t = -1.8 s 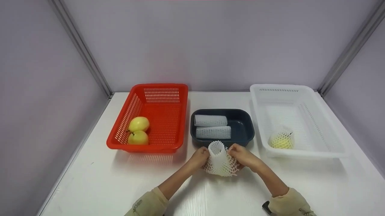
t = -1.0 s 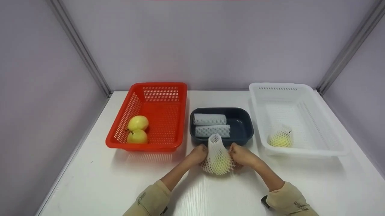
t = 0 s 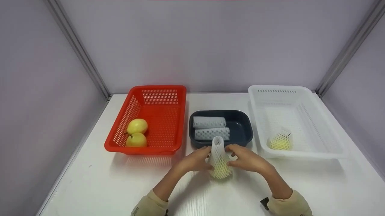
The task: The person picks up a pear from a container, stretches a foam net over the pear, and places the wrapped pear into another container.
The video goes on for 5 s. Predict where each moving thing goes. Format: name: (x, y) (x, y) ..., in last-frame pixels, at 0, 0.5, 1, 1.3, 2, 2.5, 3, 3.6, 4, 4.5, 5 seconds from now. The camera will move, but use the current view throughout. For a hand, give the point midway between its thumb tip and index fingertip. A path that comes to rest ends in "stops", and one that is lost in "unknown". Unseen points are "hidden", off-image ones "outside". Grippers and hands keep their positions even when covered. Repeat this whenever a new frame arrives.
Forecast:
white foam net sleeve: (220, 158) (220, 159) (220, 161) (220, 163) (220, 162) (220, 163) (220, 167) (220, 168) (221, 153) (225, 132) (226, 136)
yellow pear: (220, 168) (221, 169) (221, 168) (220, 168) (220, 168) (220, 167) (220, 166) (220, 167) (221, 151) (225, 131) (226, 135)
left hand: (212, 160) (213, 162) (213, 165) (214, 167) (216, 160) (214, 163) (214, 166) (214, 166) (215, 152) (216, 134) (223, 137)
right hand: (225, 157) (225, 161) (227, 163) (227, 164) (224, 160) (225, 162) (225, 164) (225, 164) (226, 150) (233, 131) (235, 134)

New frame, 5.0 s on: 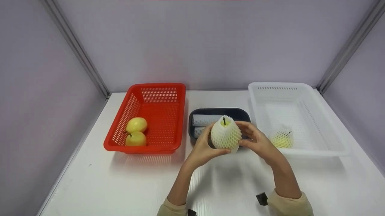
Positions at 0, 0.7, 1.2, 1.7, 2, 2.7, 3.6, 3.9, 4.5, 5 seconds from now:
white foam net sleeve: (226, 134) (221, 132) (221, 133) (222, 130) (224, 128) (225, 124) (228, 125) (236, 125) (252, 120) (263, 118)
yellow pear: (226, 134) (221, 132) (221, 134) (222, 131) (224, 128) (225, 124) (228, 125) (235, 126) (250, 121) (262, 118)
left hand: (223, 136) (215, 130) (217, 132) (219, 133) (220, 133) (220, 125) (224, 127) (230, 130) (243, 135) (262, 141)
right hand: (235, 132) (235, 133) (235, 133) (236, 130) (236, 125) (235, 122) (231, 125) (236, 126) (252, 119) (264, 118)

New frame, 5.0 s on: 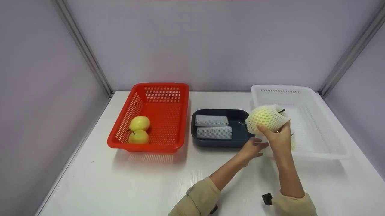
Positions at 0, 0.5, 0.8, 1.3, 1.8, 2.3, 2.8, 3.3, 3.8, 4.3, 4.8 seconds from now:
white foam net sleeve: (266, 119) (270, 118) (271, 118) (289, 116) (313, 116) (318, 124) (315, 130) (310, 135) (306, 138) (304, 139) (307, 143)
yellow pear: (265, 119) (269, 118) (270, 119) (286, 116) (311, 116) (317, 125) (314, 131) (309, 136) (306, 140) (304, 141) (307, 144)
right hand: (267, 119) (270, 119) (271, 118) (288, 117) (313, 115) (321, 121) (319, 127) (313, 130) (309, 134) (305, 137) (315, 138)

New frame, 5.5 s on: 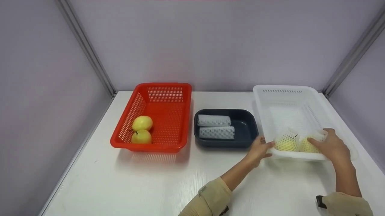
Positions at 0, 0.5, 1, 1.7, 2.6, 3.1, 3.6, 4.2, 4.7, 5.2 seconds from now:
left hand: (272, 140) (271, 139) (266, 139) (216, 132) (183, 138) (183, 138) (183, 138) (179, 132) (163, 112) (153, 121)
right hand: (317, 134) (319, 130) (328, 127) (311, 122) (217, 128) (194, 130) (185, 130) stops

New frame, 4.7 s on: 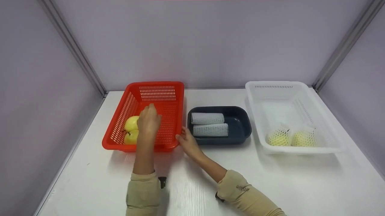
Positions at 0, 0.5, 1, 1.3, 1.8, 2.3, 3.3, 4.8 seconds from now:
yellow pear: (133, 124) (133, 124) (133, 123) (133, 125) hidden hidden (146, 120) (159, 120)
left hand: (156, 112) (145, 121) (142, 120) (140, 119) (138, 120) (138, 119) (144, 117) (162, 118)

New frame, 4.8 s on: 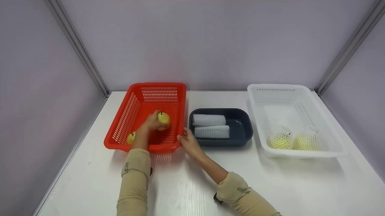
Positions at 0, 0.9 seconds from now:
yellow pear: (161, 121) (171, 108)
left hand: (164, 119) (169, 106)
right hand: (179, 132) (198, 122)

